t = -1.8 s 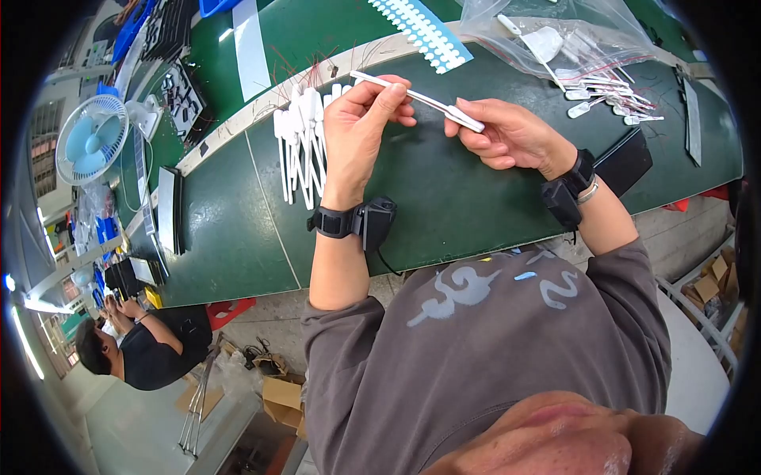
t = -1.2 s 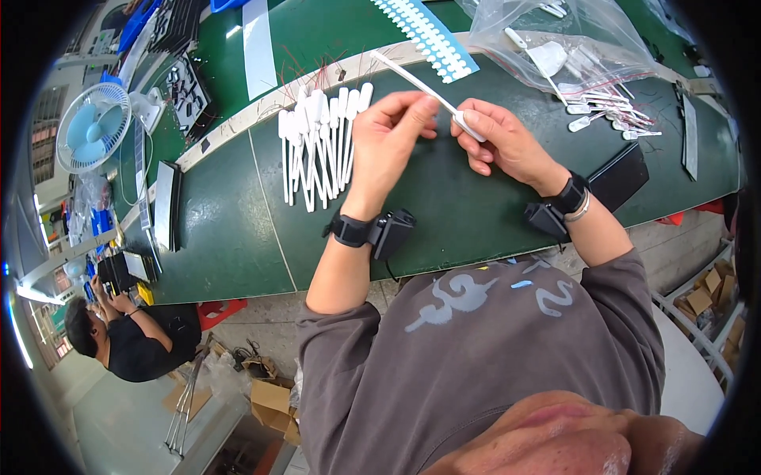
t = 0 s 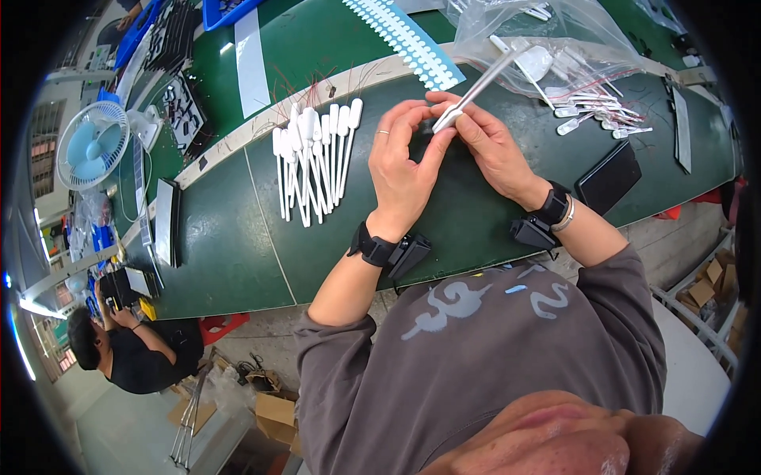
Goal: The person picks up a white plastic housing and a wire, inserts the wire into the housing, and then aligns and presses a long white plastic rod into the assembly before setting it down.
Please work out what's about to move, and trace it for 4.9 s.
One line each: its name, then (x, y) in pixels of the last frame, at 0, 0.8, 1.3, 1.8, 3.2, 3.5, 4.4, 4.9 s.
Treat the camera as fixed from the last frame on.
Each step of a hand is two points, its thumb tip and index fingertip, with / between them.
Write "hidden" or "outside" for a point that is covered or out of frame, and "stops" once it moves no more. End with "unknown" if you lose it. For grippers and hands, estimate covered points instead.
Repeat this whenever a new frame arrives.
white plastic rod and housing assembly with wire: (474, 90) (498, 108) (485, 100) (470, 90) (473, 99) (453, 81) (419, 109) (412, 116)
left hand: (443, 129)/(431, 113) (451, 142)/(445, 131) (452, 140)/(444, 133) (430, 129)/(458, 146) (444, 140)/(437, 126) (441, 137)/(441, 119) (438, 136)/(436, 131) (434, 137)/(432, 135)
right hand: (460, 117)/(434, 108) (467, 135)/(457, 118) (463, 129)/(452, 115) (465, 128)/(442, 113) (454, 136)/(431, 116) (456, 124)/(434, 110) (449, 143)/(428, 125) (448, 150)/(431, 137)

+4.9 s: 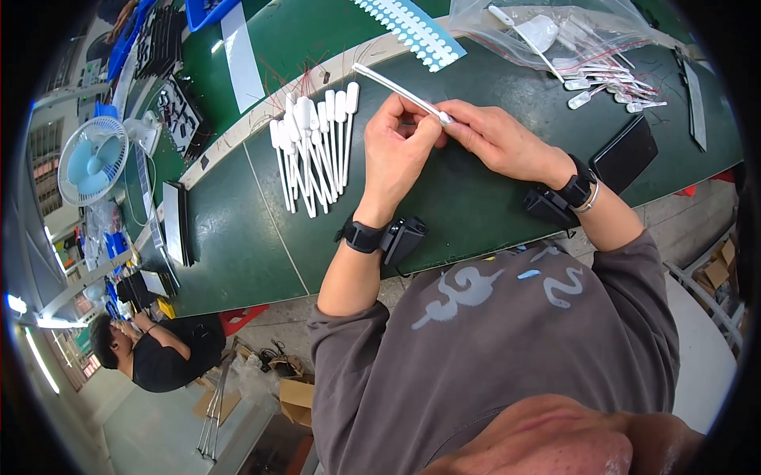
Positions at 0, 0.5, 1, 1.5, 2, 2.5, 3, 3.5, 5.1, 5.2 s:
white plastic rod and housing assembly with wire: (411, 96) (411, 96) (412, 95) (409, 99) (424, 97) (427, 92) (421, 106) (429, 108) (426, 99) (427, 100)
left hand: (436, 117)/(434, 114) (437, 116)/(433, 111) (438, 119)/(433, 110) (441, 117)/(435, 112) (437, 113)/(446, 110) (443, 113)/(452, 106) (383, 86)/(389, 71) (370, 86)/(376, 67) (384, 89)/(385, 67) (384, 89)/(387, 67)
right hand: (452, 129)/(433, 117) (452, 128)/(435, 111) (454, 125)/(436, 108) (452, 125)/(439, 107) (461, 107)/(457, 138) (464, 106)/(456, 134) (459, 117)/(462, 143) (460, 115)/(462, 137) (456, 109)/(466, 130) (457, 108)/(467, 130)

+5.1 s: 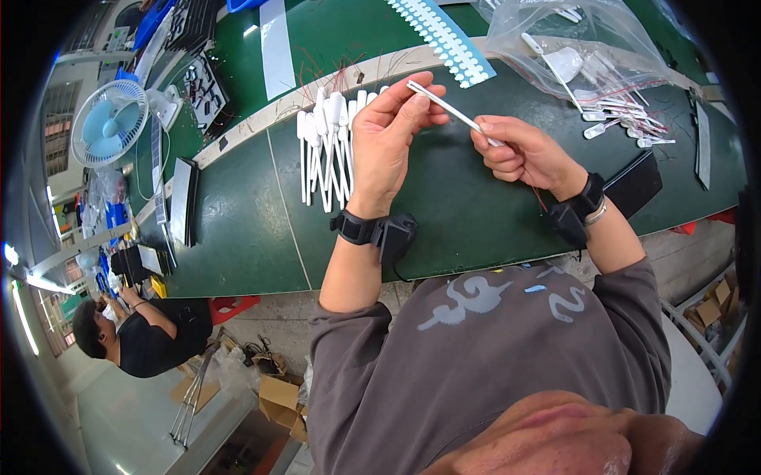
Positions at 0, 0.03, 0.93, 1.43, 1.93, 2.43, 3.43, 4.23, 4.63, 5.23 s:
white plastic rod and housing assembly with wire: (457, 113) (457, 114) (460, 114) (456, 110) (450, 105) (443, 115) (514, 71) (591, 179) (592, 184) (594, 89)
left hand: (420, 97)/(423, 77) (420, 97)/(424, 77) (450, 110)/(454, 105) (457, 113)/(462, 102) (453, 113)/(457, 103) (444, 114)/(449, 109) (498, 142)/(500, 147) (536, 240)/(537, 229) (542, 246)/(543, 239) (555, 167)/(555, 172)
right hand: (483, 126)/(489, 147) (483, 125)/(490, 147) (482, 123)/(486, 144) (486, 120)/(479, 128) (481, 126)/(475, 117) (474, 137)/(465, 119) (515, 92)/(494, 94) (579, 208)/(560, 200) (579, 228)/(563, 216) (589, 111)/(569, 108)

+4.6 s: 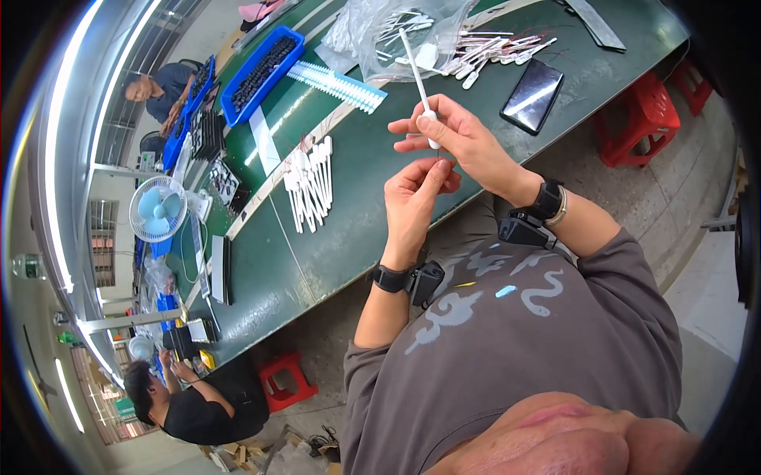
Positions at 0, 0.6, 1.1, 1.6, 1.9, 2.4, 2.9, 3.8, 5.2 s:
white plastic rod and housing assembly with wire: (422, 91) (416, 51) (405, 55) (372, 101) (371, 110) (373, 116) (377, 115) (380, 114) (385, 112)
left hand: (441, 162)/(449, 162) (426, 112)/(437, 118) (401, 115)/(408, 121) (373, 108)/(380, 105) (371, 109)/(379, 107) (341, 108)/(351, 105) (348, 109)/(355, 107) (370, 111)/(374, 108) (383, 112)/(392, 110)
right hand: (424, 117)/(416, 122) (414, 63)/(406, 73) (409, 65)/(400, 72) (396, 112)/(389, 108) (394, 117)/(392, 124) (396, 120)/(410, 133) (399, 120)/(413, 131) (399, 118)/(405, 120) (399, 103)/(403, 128)

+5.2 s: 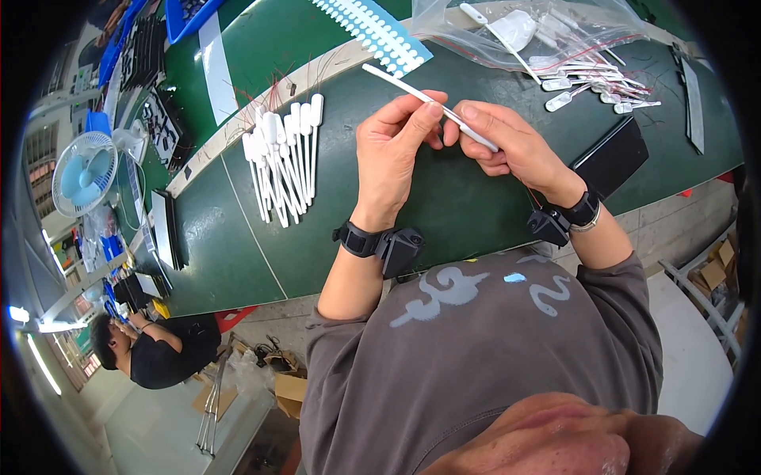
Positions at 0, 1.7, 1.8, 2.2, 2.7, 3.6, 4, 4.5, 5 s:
white plastic rod and housing assembly with wire: (434, 104) (417, 103) (418, 104) (411, 115) (412, 111) (416, 123) (414, 110) (409, 125) (409, 119)
left hand: (431, 105)/(442, 98) (444, 119)/(437, 94) (445, 120)/(438, 94) (436, 123)/(427, 98) (436, 120)/(429, 99) (450, 134)/(448, 122) (442, 122)/(444, 110) (453, 136)/(449, 119) (453, 132)/(452, 120)
right hand: (467, 108)/(452, 141) (458, 131)/(453, 112) (457, 132)/(453, 112) (451, 144)/(445, 124) (451, 135)/(457, 125) (464, 140)/(462, 123) (462, 128)/(458, 112) (464, 138)/(463, 118) (462, 137)/(460, 122)

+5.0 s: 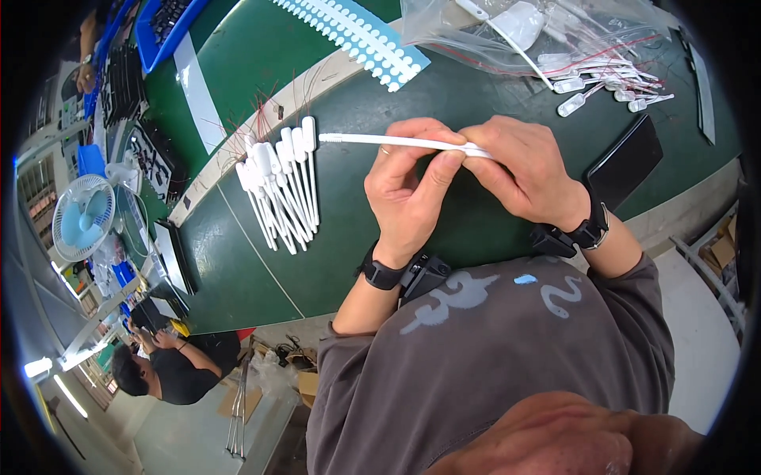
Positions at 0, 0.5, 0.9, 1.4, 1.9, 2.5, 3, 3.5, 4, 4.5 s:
white plastic rod and housing assembly with wire: (410, 141) (400, 159) (405, 193) (404, 132) (415, 91) (417, 107) (430, 104) (424, 102) (415, 111) (407, 127)
left hand: (460, 153)/(458, 139) (462, 160)/(447, 134) (478, 180)/(458, 159) (458, 152)/(447, 130) (449, 136)/(446, 115) (450, 141)/(446, 130) (444, 139)/(445, 125) (449, 135)/(447, 128) (444, 140)/(445, 135) (445, 147)/(440, 142)
right hand: (470, 159)/(467, 141) (474, 159)/(466, 134) (476, 182)/(468, 158) (476, 156)/(462, 142) (464, 141)/(455, 134) (463, 149)/(457, 139) (467, 144)/(459, 141) (465, 147)/(459, 139) (463, 155)/(459, 144) (458, 158)/(453, 143)

